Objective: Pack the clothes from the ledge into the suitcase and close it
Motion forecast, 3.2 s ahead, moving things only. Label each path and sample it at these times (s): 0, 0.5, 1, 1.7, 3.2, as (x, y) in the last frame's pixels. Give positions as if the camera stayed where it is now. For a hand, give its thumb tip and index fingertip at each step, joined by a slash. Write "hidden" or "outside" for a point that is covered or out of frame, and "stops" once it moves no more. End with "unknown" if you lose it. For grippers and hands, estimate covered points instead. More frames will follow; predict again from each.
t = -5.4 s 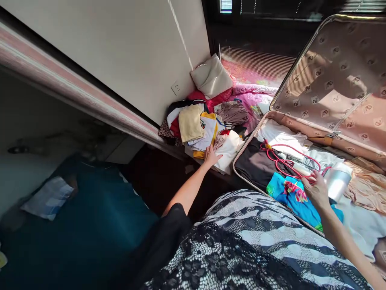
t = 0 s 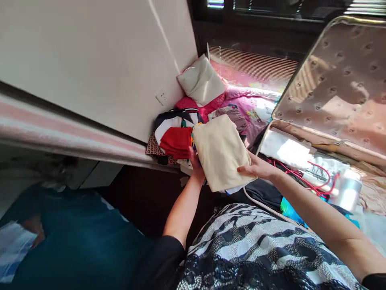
cream folded garment: (222, 153) (258, 158) (304, 173) hidden hidden
white garment with blue trim: (234, 189) (253, 193) (274, 197) (332, 183) (272, 157)
left hand: (194, 145)/(207, 141) (222, 152)/(238, 146) (258, 158)/(270, 153) (285, 159)/(293, 157) (263, 146)/(260, 130)
right hand: (237, 170)/(230, 153) (242, 195)/(240, 165) (288, 195)/(281, 178) outside unknown

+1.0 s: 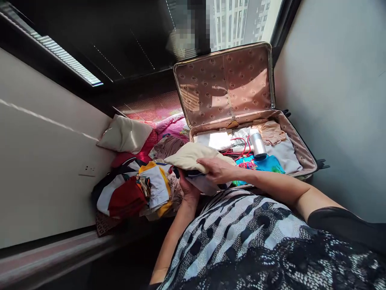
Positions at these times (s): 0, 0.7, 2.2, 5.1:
cream folded garment: (194, 156) hidden hidden (275, 137)
white garment with blue trim: (204, 183) (231, 147) (183, 158) (217, 171)
left hand: (179, 165)/(187, 155) (200, 151)/(208, 146) (159, 159)/(159, 148) (219, 178)/(215, 170)
right hand: (205, 175)/(196, 168) (256, 118)/(261, 115) unknown

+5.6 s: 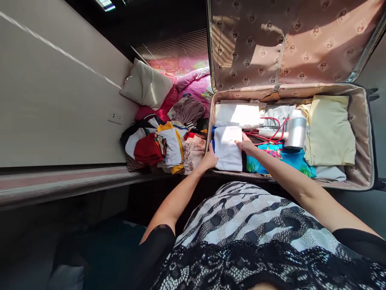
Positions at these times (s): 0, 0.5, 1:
right hand: (234, 140)/(234, 130) (224, 142)/(221, 132) (225, 140)/(223, 132)

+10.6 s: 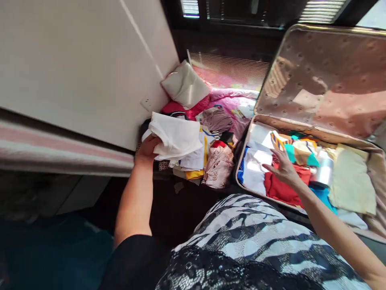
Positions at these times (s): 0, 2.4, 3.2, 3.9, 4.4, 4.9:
thin white folded garment: (174, 135) (261, 166) stops
white shirt with pink lettering: hidden (186, 150) (302, 160) (301, 190) (361, 212) (368, 203)
left hand: (167, 132)/(167, 134) (187, 148)/(184, 142) (269, 135)/(272, 144) (272, 177)/(271, 171) (330, 202)/(328, 194) unknown
right hand: (264, 165)/(267, 150) (253, 169)/(253, 165) (316, 164)/(306, 158) (305, 195)/(310, 195) (373, 216)/(377, 217) (370, 181)/(365, 182)

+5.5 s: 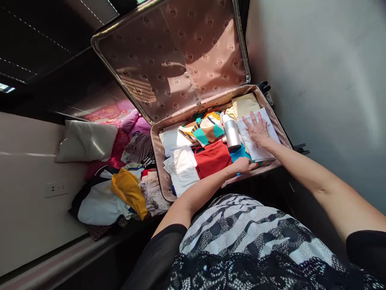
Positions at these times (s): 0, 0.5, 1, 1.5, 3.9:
pale pink patterned garment: (154, 193) (154, 193) (154, 193) (154, 194) (245, 161)
left hand: (256, 165)/(253, 169) (171, 173)/(176, 171) unknown
right hand: (248, 127)/(244, 117) (248, 133)/(249, 122) (216, 145)/(218, 131) (185, 175)/(184, 166) (248, 151)/(250, 144)

